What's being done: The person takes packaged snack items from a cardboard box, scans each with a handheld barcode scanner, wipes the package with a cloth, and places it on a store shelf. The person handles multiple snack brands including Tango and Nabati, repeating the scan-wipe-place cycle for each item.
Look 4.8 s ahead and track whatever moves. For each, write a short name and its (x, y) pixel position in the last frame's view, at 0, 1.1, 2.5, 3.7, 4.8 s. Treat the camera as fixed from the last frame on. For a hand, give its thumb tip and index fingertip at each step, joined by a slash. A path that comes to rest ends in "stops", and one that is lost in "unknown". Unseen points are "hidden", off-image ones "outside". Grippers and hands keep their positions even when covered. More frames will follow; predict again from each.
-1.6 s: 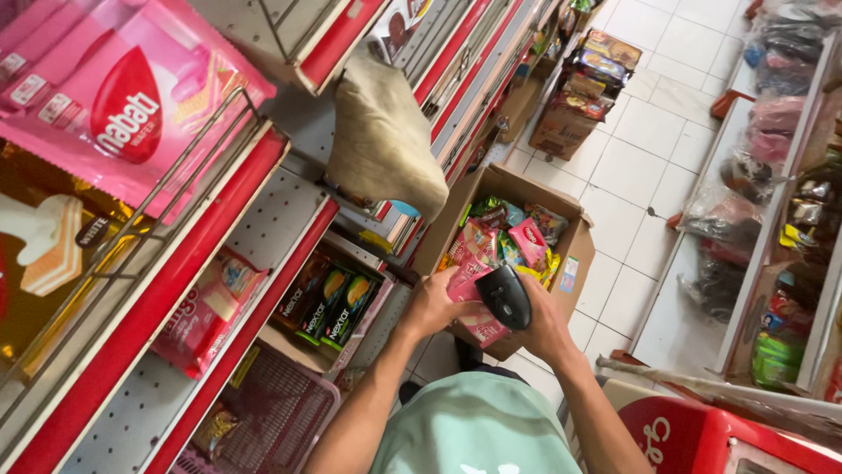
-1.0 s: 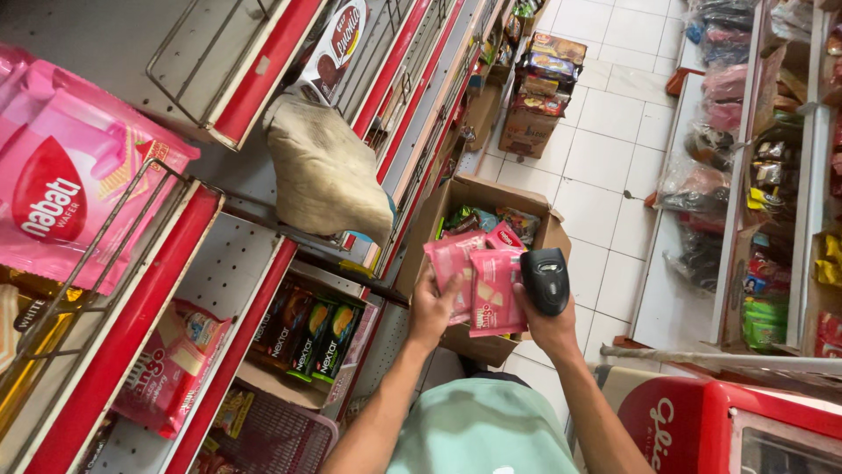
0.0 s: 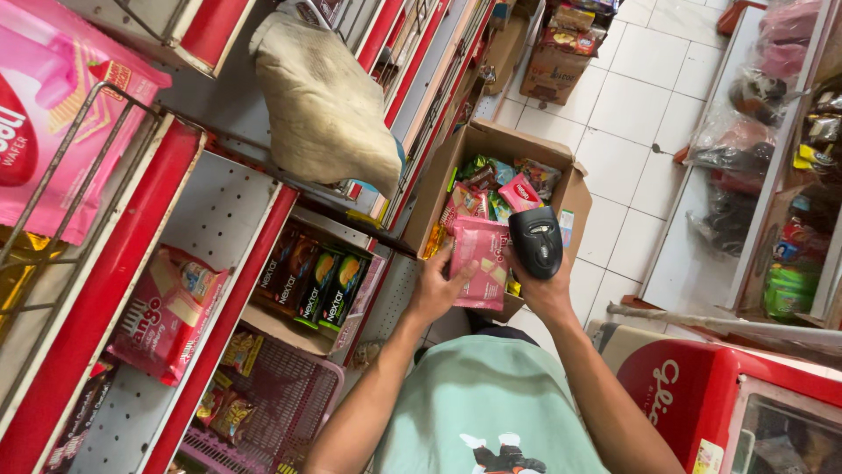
black handheld barcode scanner: (535, 241) (492, 278) hidden hidden hidden
pink Tango strawberry wafer pack: (480, 263) (437, 231) (413, 254) (294, 335) (275, 276)
pink Tango strawberry wafer pack: (457, 237) (405, 225) (386, 258) (325, 370) (221, 406)
left hand: (477, 264)/(475, 247) (431, 235)/(431, 224) (417, 266)/(372, 247) (288, 374)/(260, 349) (191, 439)/(207, 379)
right hand: (507, 254)/(519, 244) (488, 308)/(490, 282) (461, 238)/(462, 241) (331, 344)/(331, 312) (313, 238)/(315, 240)

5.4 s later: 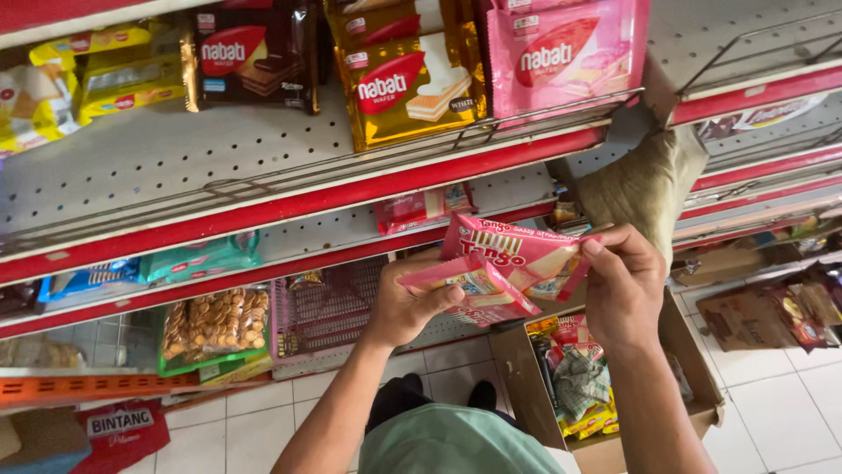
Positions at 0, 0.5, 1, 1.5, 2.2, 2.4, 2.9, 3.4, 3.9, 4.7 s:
pink Tango strawberry wafer pack: (517, 257) (474, 260) (371, 263) (244, 307) (370, 268) (419, 244) (441, 212) stops
pink Tango strawberry wafer pack: (470, 290) (435, 305) (317, 329) (187, 378) (298, 341) (350, 317) (393, 284) (432, 263) (424, 291) (444, 227)
left hand: (460, 293)/(470, 272) (423, 313)/(429, 287) (306, 341)/(313, 304) (192, 378)/(197, 359) (303, 352)/(322, 324) (358, 333)/(370, 305) (396, 293)/(400, 268) (388, 268)/(406, 249) (404, 288)/(403, 275) (415, 276)/(403, 254)
right hand: (593, 242)/(594, 244) (548, 227)/(546, 229) (406, 279)/(406, 255) (284, 323)/(296, 295) (414, 302)/(447, 280) (465, 275)/(497, 252) (472, 227)/(489, 209) (483, 287)/(486, 259) (487, 288)/(512, 255) (486, 248)/(503, 224)

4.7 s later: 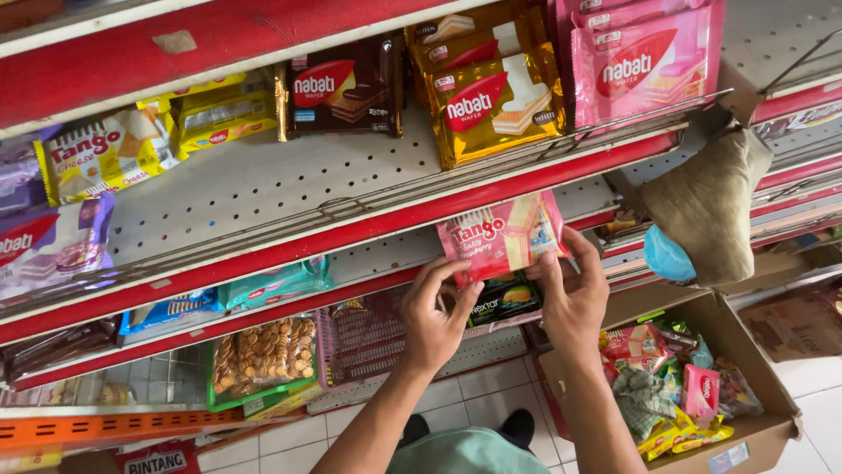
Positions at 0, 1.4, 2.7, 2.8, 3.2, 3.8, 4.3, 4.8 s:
pink Tango strawberry wafer pack: (504, 234) (500, 201) stops
pink Tango strawberry wafer pack: (634, 348) (634, 348) (634, 348) (634, 348) (638, 356) (628, 373) (608, 369) (605, 367)
pink Tango strawberry wafer pack: hidden hidden hidden hidden (711, 359) (711, 359) (678, 359) (667, 354)
left hand: (480, 284)/(466, 262) (480, 274)/(469, 251) (590, 398)/(610, 371) (580, 392)/(596, 359) (579, 386)/(589, 345) (623, 377)/(613, 370) (592, 366)/(589, 370) (588, 363)/(586, 366)
right hand: (545, 254)/(559, 230) (530, 253)/(541, 234) (612, 396)/(614, 406) (629, 383)/(632, 392) (626, 364)/(629, 358) (636, 395)/(627, 400) (636, 372)/(667, 363) (626, 367)/(645, 364)

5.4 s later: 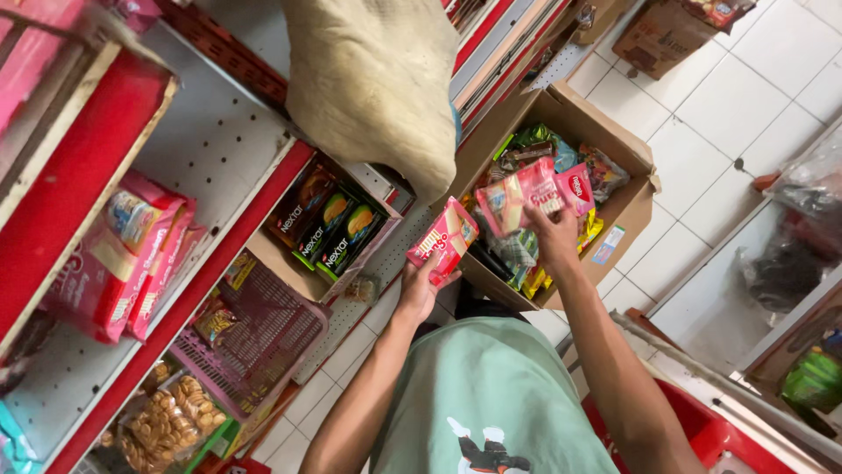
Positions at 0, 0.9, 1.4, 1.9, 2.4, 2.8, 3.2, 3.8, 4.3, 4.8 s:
grey-green checked cloth: (516, 250) (445, 254) (430, 240) (422, 259) (455, 266) (499, 227) stops
pink Tango strawberry wafer pack: (443, 241) (401, 249) (404, 264) (428, 286) (427, 255) (413, 241) (421, 246) (307, 270) (233, 366) (233, 404)
pink Tango strawberry wafer pack: (520, 198) (405, 278) (401, 284) (418, 301) (409, 278) (431, 263) (413, 272) (287, 320) (251, 368) (185, 371)
left hand: (435, 251)/(437, 240) (428, 271)/(422, 256) (432, 275)/(429, 252) (421, 285)/(424, 263) (427, 285)/(421, 268) (430, 264)/(428, 251) (410, 264)/(420, 258) (326, 318)/(316, 282) (240, 383)/(241, 359) (231, 403)/(226, 361)
right hand: (527, 207)/(531, 198) (460, 279)/(461, 244) (448, 265)/(433, 243) (453, 284)/(433, 260) (471, 295)/(458, 278) (499, 247)/(505, 225) (451, 264)/(458, 220) (350, 296)/(355, 271) (311, 307)/(308, 282) (290, 320)/(297, 317)

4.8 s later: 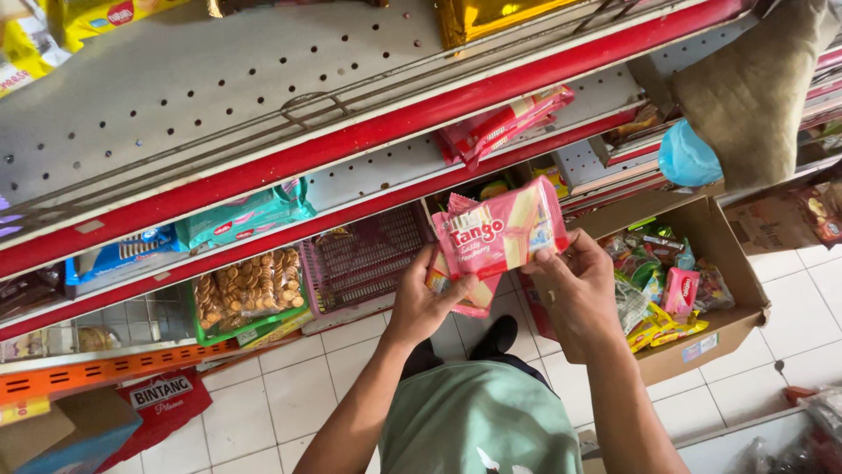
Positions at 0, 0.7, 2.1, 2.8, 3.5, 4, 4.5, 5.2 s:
grey-green checked cloth: (629, 305) (629, 305) (629, 305) (629, 305) (629, 305) (629, 305) (618, 324) (676, 278)
pink Tango strawberry wafer pack: (467, 283) (456, 261) (507, 225) (503, 147) (500, 139) (480, 121) stops
pink Tango strawberry wafer pack: (501, 229) (520, 164) (498, 158) stops
left hand: (471, 280)/(462, 249) (447, 270)/(438, 257) (488, 188)/(474, 166) (481, 197)/(470, 165) (469, 173)/(458, 152) (600, 329)/(605, 325) (562, 356)/(579, 338) (568, 351)/(584, 337)
right hand: (544, 253)/(550, 254) (567, 179)/(567, 186) (588, 256)/(568, 199) (528, 176)/(560, 141) (540, 154)/(559, 130) (600, 325)/(603, 326) (604, 342)/(616, 333) (610, 321)/(632, 313)

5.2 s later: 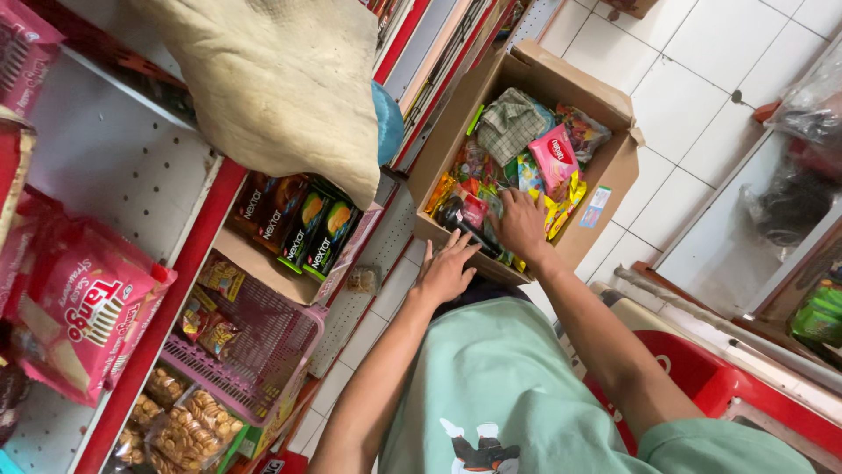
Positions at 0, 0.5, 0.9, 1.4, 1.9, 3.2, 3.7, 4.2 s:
grey-green checked cloth: (510, 126) (510, 126) (510, 126) (510, 126) (510, 126) (492, 134) (463, 185) (462, 201)
pink Tango strawberry wafer pack: (475, 211) (475, 211) (472, 204) (463, 202) (479, 213) (426, 195) (431, 188) (411, 204)
small pink Nabati wafer pack: (555, 157) (555, 157) (555, 157) (555, 157) (545, 140) (458, 199) (450, 213) (438, 229)
left hand: (473, 273)/(479, 247) (472, 273)/(476, 248) (472, 273)/(476, 249) (467, 219)/(463, 206) (480, 226)/(474, 217) (456, 210)/(457, 207) (462, 227)/(465, 211) (441, 238)/(444, 228)
right hand: (490, 213)/(501, 190) (493, 216)/(492, 189) (484, 211)/(489, 204) (498, 215)/(502, 215) (517, 167)/(547, 127) (501, 151)/(506, 148) (467, 230)/(451, 192) (477, 225)/(471, 203)

